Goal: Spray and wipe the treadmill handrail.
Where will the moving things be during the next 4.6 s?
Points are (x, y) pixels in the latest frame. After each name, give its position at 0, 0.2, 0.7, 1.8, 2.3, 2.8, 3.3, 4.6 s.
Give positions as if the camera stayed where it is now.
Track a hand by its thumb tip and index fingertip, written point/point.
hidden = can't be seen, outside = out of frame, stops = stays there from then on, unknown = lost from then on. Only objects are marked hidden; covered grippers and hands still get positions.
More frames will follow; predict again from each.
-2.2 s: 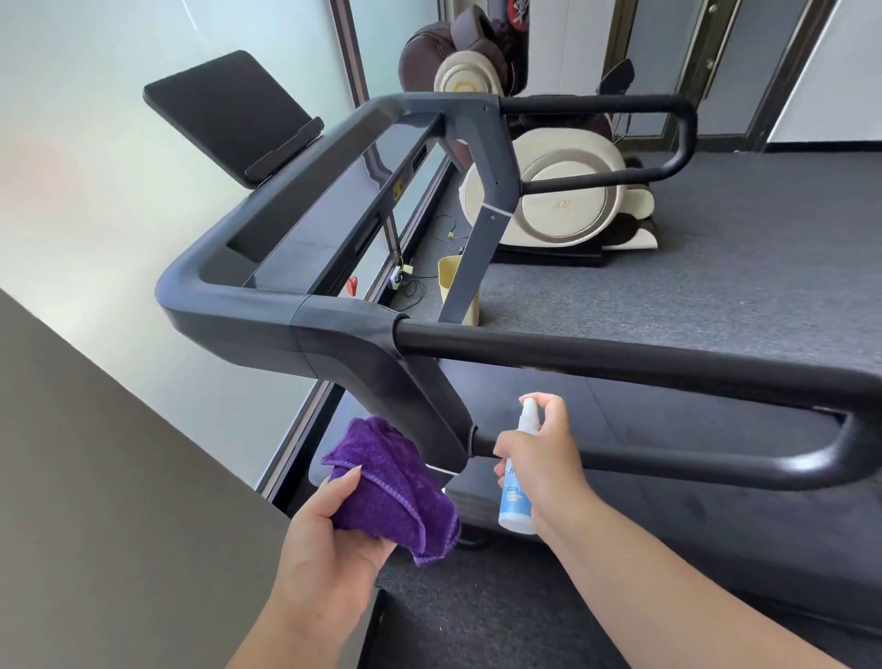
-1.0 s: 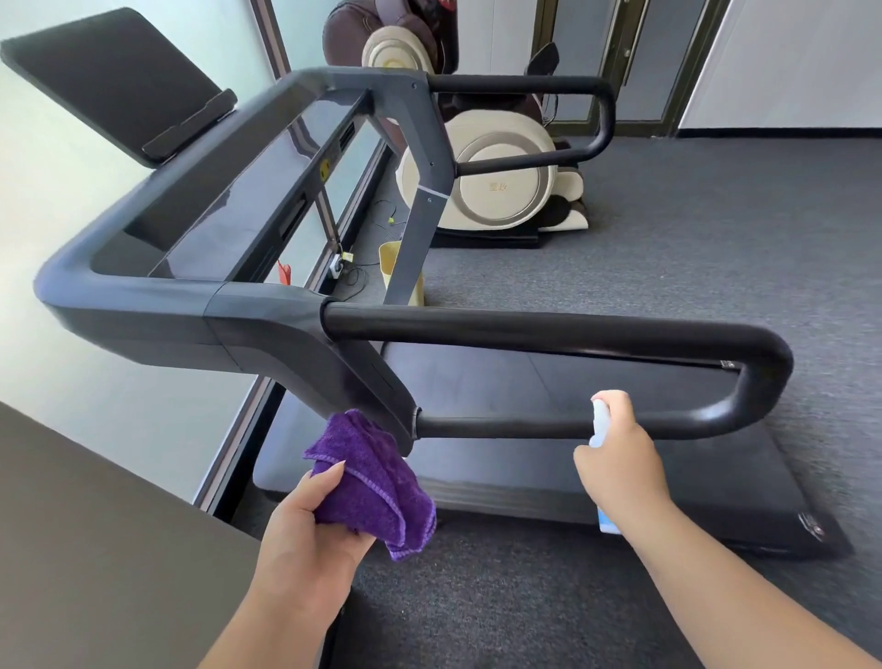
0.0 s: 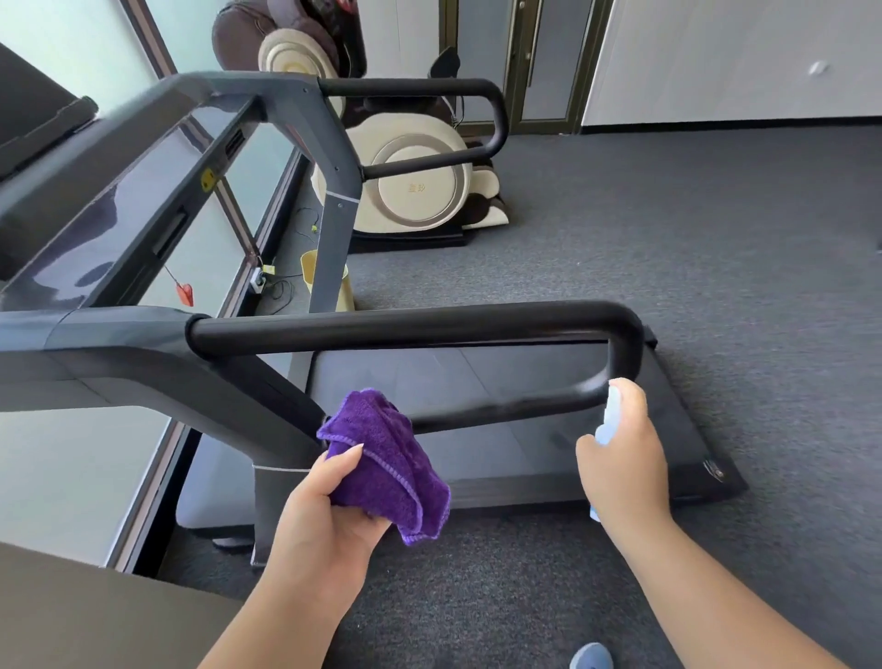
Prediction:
purple cloth: (386, 463) (438, 448) (616, 384) hidden (618, 376) (588, 371) (565, 384) (365, 416)
white and blue spray bottle: (606, 444) (647, 447) (773, 430) (772, 416) (762, 410) (749, 412) (731, 416) (553, 450)
left hand: (369, 453)/(375, 431) (434, 451)/(429, 418) (609, 386)/(592, 357) unknown
right hand: (596, 448)/(603, 385) (638, 446)/(655, 387) (744, 409)/(783, 343) (740, 399)/(756, 336) (730, 394)/(742, 330) (718, 396)/(729, 331) (700, 402)/(709, 338) (530, 431)/(550, 364)

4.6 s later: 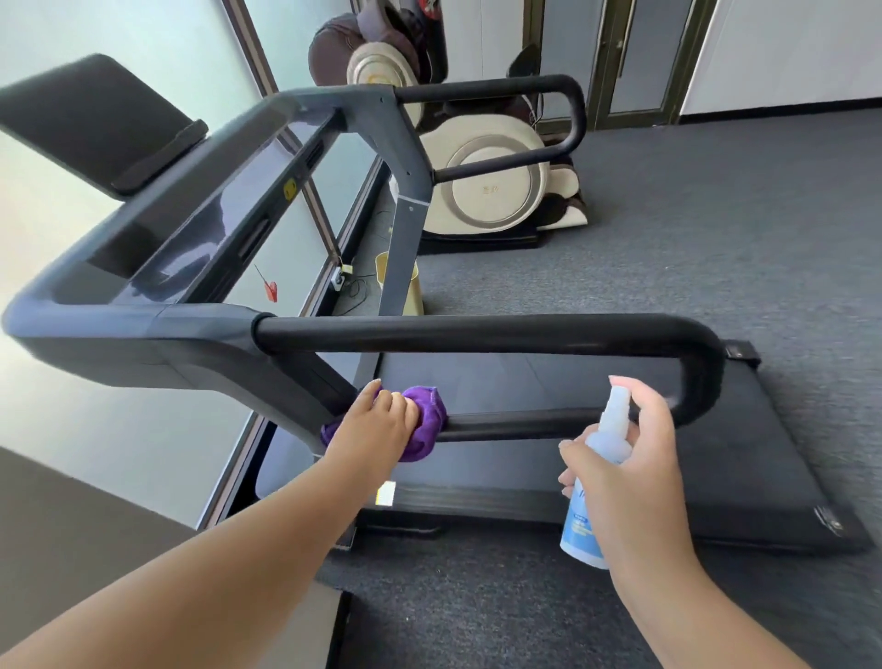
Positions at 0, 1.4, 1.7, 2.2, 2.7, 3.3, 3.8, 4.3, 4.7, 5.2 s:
purple cloth: (413, 418) (355, 407) (396, 414) (525, 411) (650, 399) (645, 383) (494, 460) (299, 501) (257, 503) (209, 501)
white and blue spray bottle: (598, 479) (630, 495) (633, 493) (705, 502) (802, 496) (791, 509) (599, 505) (319, 471) (293, 411) (219, 339)
left hand: (384, 437)/(399, 402) (387, 440)/(383, 392) (425, 431)/(427, 396) (561, 424)/(556, 377) (690, 411)/(695, 386) (682, 397)/(684, 397) (488, 442)/(492, 435) (277, 475)/(300, 463) (221, 481)/(245, 466) (171, 478)/(193, 464)
right hand: (574, 454)/(600, 384) (594, 474)/(601, 398) (594, 474)/(603, 395) (655, 479)/(668, 396) (736, 473)/(758, 380) (724, 493)/(731, 399) (535, 487)/(532, 404) (273, 456)/(248, 376) (247, 420)/(202, 345) (190, 347)/(89, 292)

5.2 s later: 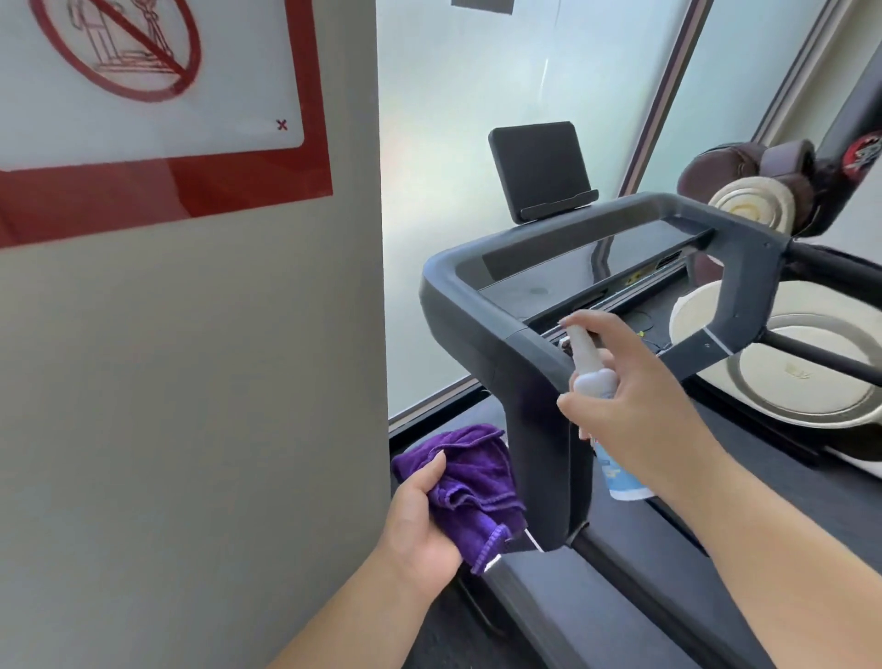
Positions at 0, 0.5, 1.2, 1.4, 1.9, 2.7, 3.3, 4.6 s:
purple cloth: (469, 490) (422, 440) (424, 432) (422, 436) (421, 440) (399, 457) (390, 434) (398, 443)
white and blue spray bottle: (604, 411) (542, 354) (482, 298) (469, 286) (460, 373) (405, 389) hidden (419, 380)
left hand: (462, 453)/(474, 452) (422, 410)/(437, 415) (428, 406)/(441, 412) (427, 409)/(440, 416) (429, 413)/(446, 418) (420, 418)/(440, 416) (421, 435)/(432, 428) (424, 428)/(433, 429)
right hand: (571, 395)/(557, 324) (462, 280)/(417, 258) (475, 292)/(440, 272) (482, 298)/(449, 267) (445, 376)/(460, 318) (400, 344)/(403, 367) (421, 320)/(420, 372) (444, 332)/(425, 380)

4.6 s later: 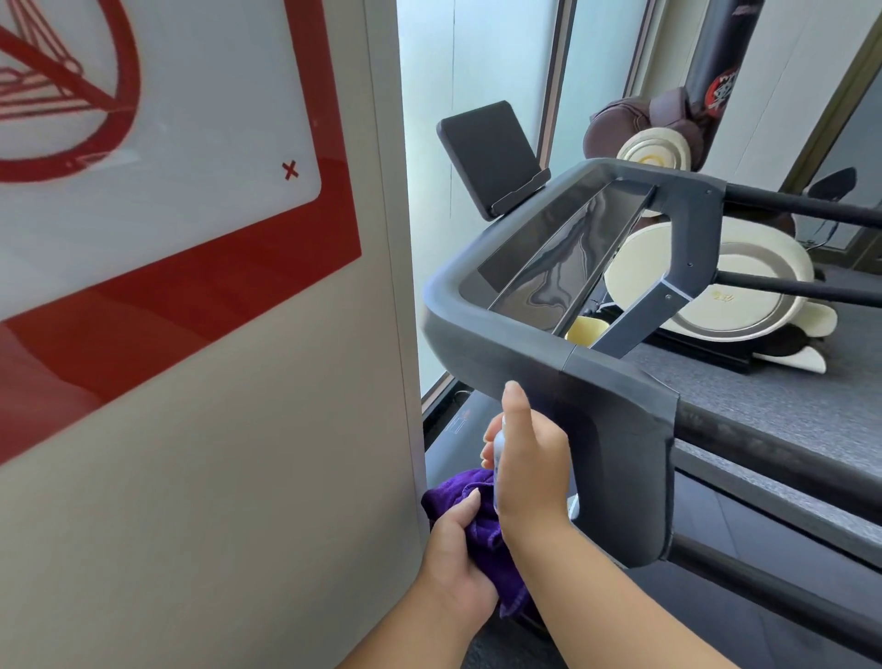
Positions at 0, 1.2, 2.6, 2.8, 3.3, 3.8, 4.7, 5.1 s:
purple cloth: (480, 531) (522, 555) (460, 424) (433, 364) (422, 314) (497, 369) (618, 425) (554, 409)
white and blue spray bottle: (499, 455) (683, 613) (669, 649) (664, 630) (689, 619) (754, 635) outside outside
left hand: (502, 501)/(514, 499) (525, 525)/(543, 527) (478, 422)/(484, 426) (457, 350)/(452, 361) (448, 312)/(449, 324) (547, 351)/(501, 362) (669, 422)/(636, 426) (594, 392)/(565, 404)
right hand: (515, 388)/(499, 450) (699, 559)/(668, 617) (659, 560)/(643, 638) (651, 543)/(632, 624) (669, 530)/(648, 611) (736, 542)/(702, 634) outside/(871, 655) outside/(801, 619)

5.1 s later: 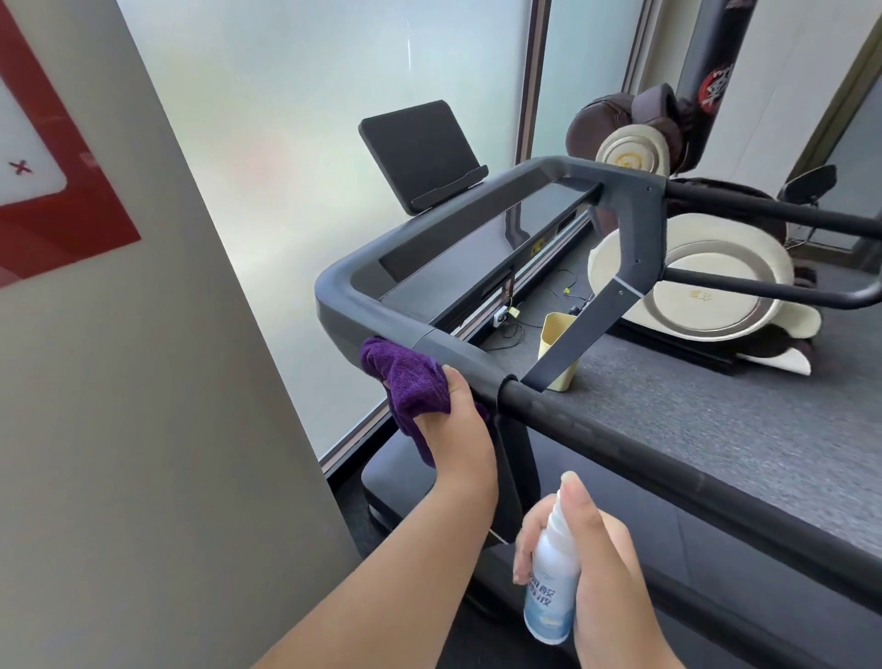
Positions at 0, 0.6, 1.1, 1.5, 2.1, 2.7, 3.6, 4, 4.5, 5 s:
purple cloth: (412, 386) (329, 341) (332, 344) (410, 382) (450, 398) (329, 335) (497, 408) (484, 397) (467, 381) (447, 363)
white and blue spray bottle: (554, 570) (461, 483) (455, 485) (535, 545) (635, 645) (513, 554) (542, 572) (534, 571) (522, 570) (504, 569)
left hand: (445, 371)/(429, 383) (359, 322)/(344, 332) (369, 337)/(363, 343) (449, 372)/(414, 373) (490, 380)/(442, 384) (354, 318)/(339, 329) (549, 459)/(540, 396) unknown
right hand: (572, 487)/(530, 563) (475, 407)/(452, 479) (473, 409)/(446, 475) (554, 460)/(509, 531) (651, 538)/(584, 620) (529, 471)/(494, 548) (561, 477)/(515, 563) unknown

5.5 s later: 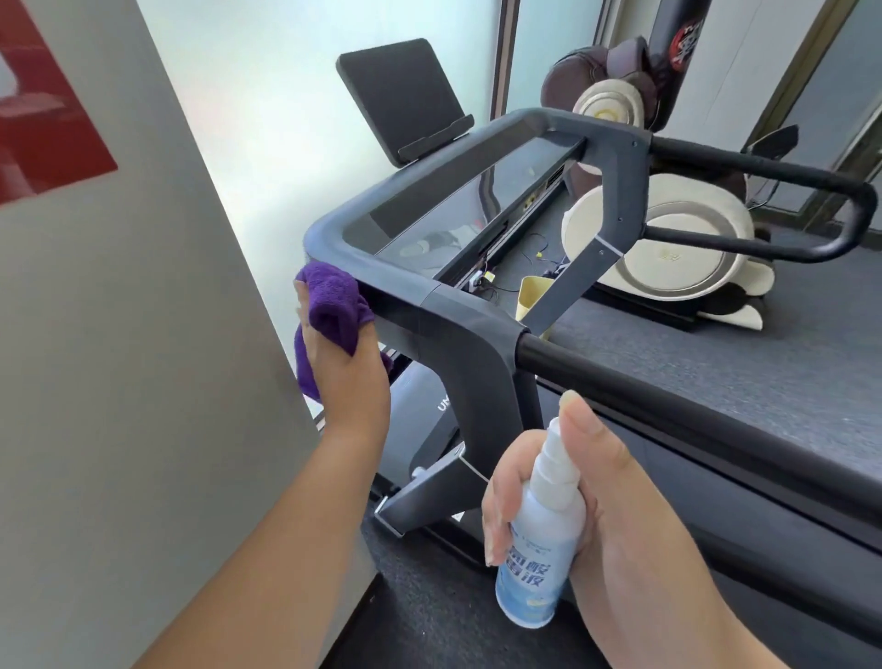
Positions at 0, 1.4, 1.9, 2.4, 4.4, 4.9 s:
purple cloth: (333, 317) hidden (467, 430) (458, 353) hidden hidden
white and blue spray bottle: (543, 528) hidden hidden (478, 494) hidden hidden

